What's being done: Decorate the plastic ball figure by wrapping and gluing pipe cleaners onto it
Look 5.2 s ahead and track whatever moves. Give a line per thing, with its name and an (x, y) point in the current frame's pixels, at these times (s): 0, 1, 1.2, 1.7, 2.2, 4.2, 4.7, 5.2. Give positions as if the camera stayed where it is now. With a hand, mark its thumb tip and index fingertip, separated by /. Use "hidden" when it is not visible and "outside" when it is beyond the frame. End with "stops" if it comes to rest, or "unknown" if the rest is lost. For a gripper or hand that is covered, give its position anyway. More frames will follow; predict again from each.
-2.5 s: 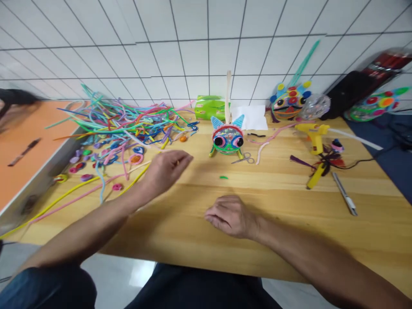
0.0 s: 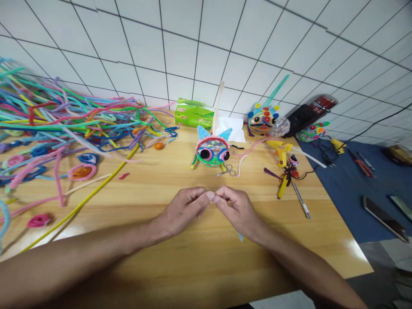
short light blue pipe cleaner: (225, 212) (225, 184) (226, 184) (223, 186) (226, 181) (215, 185) stops
yellow hot glue gun: (281, 149) (281, 149) (281, 149) (281, 149) (281, 149) (302, 129) (346, 136) (262, 140)
left hand: (215, 196)/(201, 213) (215, 190)/(204, 203) (214, 196)/(206, 207) (210, 192)/(206, 201) (210, 189)/(204, 200) (215, 167)/(211, 139) (214, 166)/(210, 139) (217, 169)/(213, 138)
right hand: (212, 196)/(218, 207) (219, 182)/(219, 187) (222, 181)/(222, 186) (223, 183)/(223, 188) (226, 179)/(226, 183) (286, 138)/(293, 142) (314, 146)/(337, 150) (249, 148)/(258, 148)

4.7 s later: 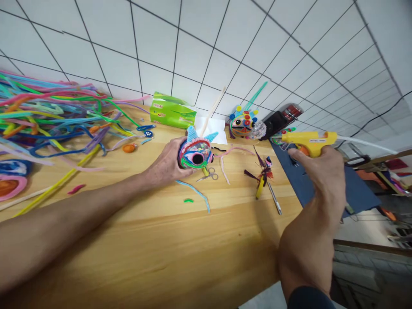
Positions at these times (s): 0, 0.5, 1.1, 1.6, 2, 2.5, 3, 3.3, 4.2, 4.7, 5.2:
yellow hot glue gun: (311, 142) (241, 144) (230, 148) (227, 150) (227, 150) (229, 150) (225, 152) (228, 150) (230, 149) stops
right hand: (287, 150)/(304, 154) (232, 151)/(240, 151) (229, 155)/(234, 155) (229, 156)/(233, 153) (230, 156)/(233, 152) (231, 157)/(234, 154) (230, 159)/(232, 153) (232, 158)/(234, 156) stops

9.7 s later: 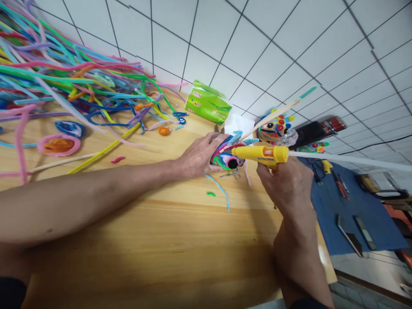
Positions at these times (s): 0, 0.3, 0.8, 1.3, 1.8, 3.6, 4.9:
yellow hot glue gun: (265, 154) (263, 155) (266, 154) (268, 153) (268, 153) (297, 156) (286, 165)
right hand: (262, 162)/(264, 163) (262, 163)/(262, 162) (262, 162)/(265, 166) (264, 161)/(266, 165) (264, 161)/(267, 163) (284, 157)/(287, 160) (213, 180)/(213, 181)

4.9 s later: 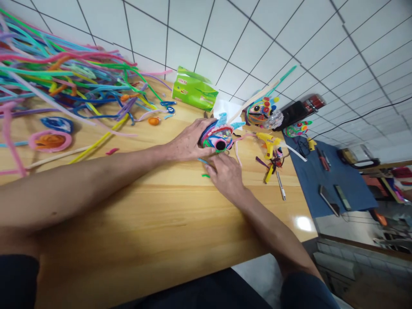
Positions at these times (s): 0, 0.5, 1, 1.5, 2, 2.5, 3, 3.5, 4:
short light blue pipe cleaner: (209, 166) (234, 146) (224, 131) (221, 132) stops
left hand: (214, 153)/(218, 121) (211, 150)/(220, 121) (212, 150)/(221, 122) (216, 144)/(221, 123) (214, 135)/(220, 124) (213, 133)/(217, 123) (213, 133)/(217, 123) (209, 135)/(216, 122) (209, 132)/(217, 122)
right hand: (207, 164)/(207, 166) (240, 148)/(235, 148) (230, 129)/(226, 133) (227, 129)/(223, 133) (225, 132)/(221, 132) (228, 131)/(220, 131) (230, 132)/(219, 132) stops

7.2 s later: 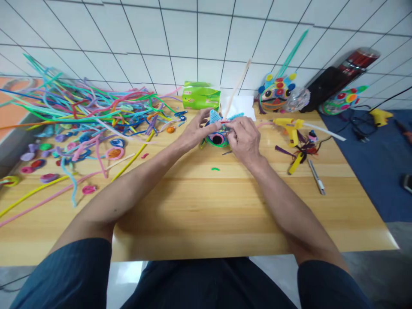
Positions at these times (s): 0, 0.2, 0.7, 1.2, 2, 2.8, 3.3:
left hand: (220, 125)/(215, 112) (223, 125)/(221, 119) (220, 126)/(217, 120) stops
right hand: (232, 130)/(223, 127) (232, 130)/(221, 127) (234, 129)/(225, 129) (230, 127)/(234, 128) (228, 126)/(233, 126) (225, 121)/(234, 126) (225, 126)/(228, 126)

